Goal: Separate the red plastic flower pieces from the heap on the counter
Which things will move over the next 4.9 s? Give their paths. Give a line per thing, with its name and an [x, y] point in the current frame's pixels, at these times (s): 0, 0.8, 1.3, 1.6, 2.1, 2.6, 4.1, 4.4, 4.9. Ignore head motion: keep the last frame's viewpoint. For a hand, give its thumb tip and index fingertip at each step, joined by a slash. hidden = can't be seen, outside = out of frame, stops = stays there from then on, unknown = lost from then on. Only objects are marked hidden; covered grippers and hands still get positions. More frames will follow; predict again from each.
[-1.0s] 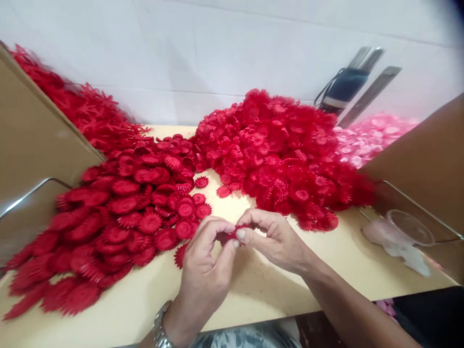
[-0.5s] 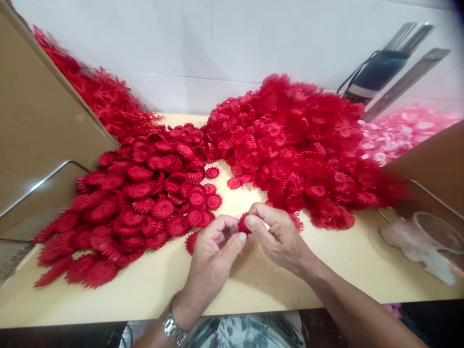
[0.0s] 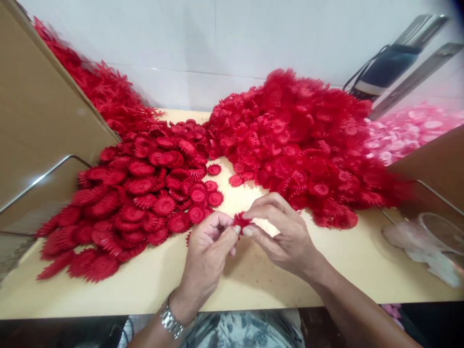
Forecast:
thin stack of red plastic flower pieces: [241, 222] [236, 237] [244, 230] [251, 231] [250, 227] [246, 230] hidden hidden hidden
left hand: [238, 225]/[235, 233] [227, 235]/[225, 240] [236, 228]/[235, 229] [243, 234]/[244, 233] [248, 233]/[249, 232] [241, 237]/[246, 240] [317, 142]/[322, 150] [308, 141]/[314, 147] [306, 145]/[315, 150]
right hand: [247, 226]/[245, 220] [304, 179]/[300, 188] [279, 204]/[273, 197] [251, 226]/[253, 233] [253, 222]/[261, 239] [250, 228]/[256, 245] [375, 142]/[360, 145] [361, 153]/[349, 154] [327, 151]/[322, 152]

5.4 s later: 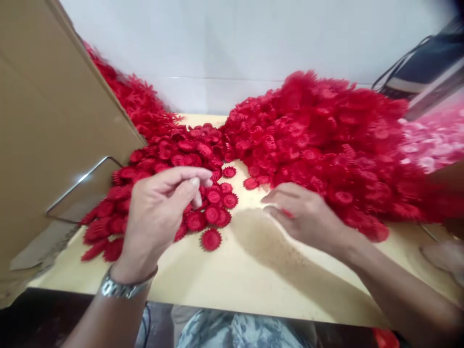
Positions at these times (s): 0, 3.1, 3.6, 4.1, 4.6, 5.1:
thick stack of red plastic flower pieces: hidden hidden outside outside [265, 222] hidden
right hand: [273, 204]/[269, 206] outside outside outside [275, 214]/[271, 225] [275, 208]/[276, 221]

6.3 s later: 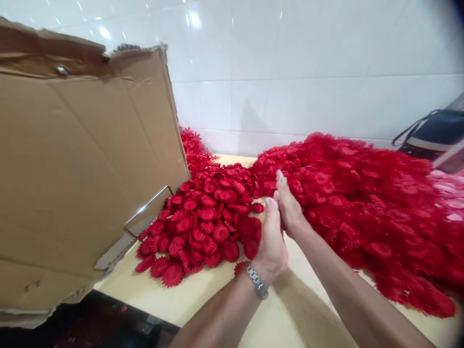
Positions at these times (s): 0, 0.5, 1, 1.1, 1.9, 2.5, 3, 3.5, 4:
left hand: [266, 197]/[282, 185] [244, 194]/[259, 185] [246, 195]/[267, 185] [242, 194]/[261, 184] [255, 198]/[273, 188] [261, 203]/[278, 193] [260, 202]/[280, 190] [261, 203]/[284, 191] [278, 205]/[307, 205]
right hand: [277, 182]/[273, 172] [259, 186]/[259, 175] [262, 190]/[260, 179] [262, 199]/[259, 184] [273, 201]/[269, 185] [288, 211]/[286, 193] [284, 203]/[278, 186] [289, 205]/[283, 188] [295, 192]/[293, 175]

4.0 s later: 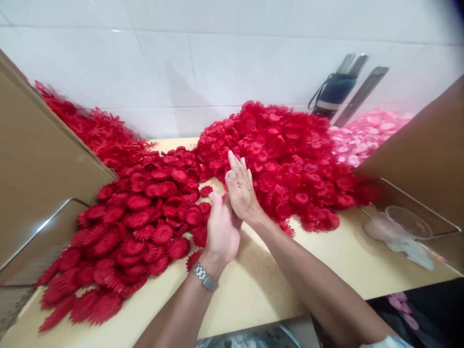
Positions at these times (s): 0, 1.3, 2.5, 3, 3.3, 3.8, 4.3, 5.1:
thick stack of red plastic flower pieces: hidden hidden hidden hidden hidden [241, 206] [239, 220] [250, 233]
left hand: [213, 190]/[240, 183] [240, 199]/[239, 202] [199, 194]/[220, 180] [202, 192]/[230, 181] [205, 192]/[230, 179] [236, 198]/[242, 190] [245, 215]/[244, 206] [254, 222]/[263, 225]
right hand: [228, 172]/[227, 153] [236, 210]/[231, 206] [204, 209]/[207, 180] [214, 198]/[219, 170] [216, 201]/[219, 171] [263, 177]/[248, 169] [266, 209]/[256, 206] [250, 237]/[257, 229]

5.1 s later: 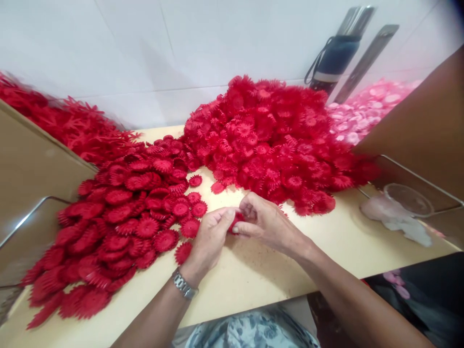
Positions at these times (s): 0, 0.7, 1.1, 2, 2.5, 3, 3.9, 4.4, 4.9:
thick stack of red plastic flower pieces: [236, 221] [242, 222] [239, 220] [243, 215] [241, 220] [238, 214] [241, 220] [231, 211] [236, 214]
left hand: [239, 210]/[250, 212] [248, 222]/[254, 211] [243, 222]/[249, 210] [245, 215]/[250, 207] [244, 216]/[248, 205] [234, 208]/[236, 212] [239, 210]/[246, 206] [231, 203]/[230, 210] [235, 208]/[241, 205]
right hand: [237, 225]/[244, 216] [250, 211]/[246, 219] [247, 214]/[243, 221] [238, 220]/[242, 215] [248, 209]/[239, 213] [303, 155]/[285, 150] [247, 211]/[239, 214] [291, 161]/[271, 156] [247, 205]/[244, 194]

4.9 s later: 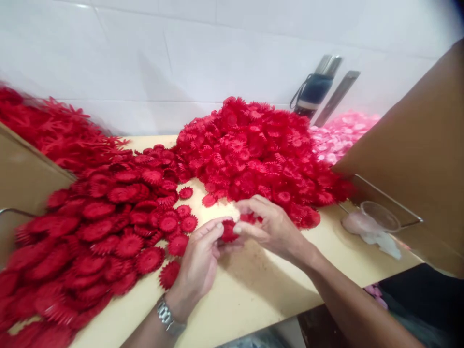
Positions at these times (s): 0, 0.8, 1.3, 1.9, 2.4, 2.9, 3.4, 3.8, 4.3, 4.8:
thick stack of red plastic flower pieces: [229, 231] [241, 250] [235, 237] [242, 250] [239, 244] [239, 243] [241, 249] [242, 246] [237, 240] [243, 251]
single red plastic flower piece: hidden hidden hidden hidden [251, 235] [271, 223] hidden hidden hidden hidden
left hand: [228, 225]/[235, 222] [243, 245]/[244, 241] [235, 232]/[236, 234] [242, 243]/[249, 245] [234, 234]/[238, 242] [236, 237]/[240, 238] [243, 241]/[247, 242] [239, 235]/[243, 240] [233, 233]/[237, 241] [243, 242]/[250, 244]
right hand: [240, 222]/[238, 210] [264, 240]/[246, 235] [292, 222]/[283, 207] [241, 245]/[237, 244] [266, 233]/[251, 228] [276, 228]/[269, 218] [246, 243]/[238, 242] [269, 238]/[249, 230] [277, 224]/[273, 211] [244, 245]/[239, 247]

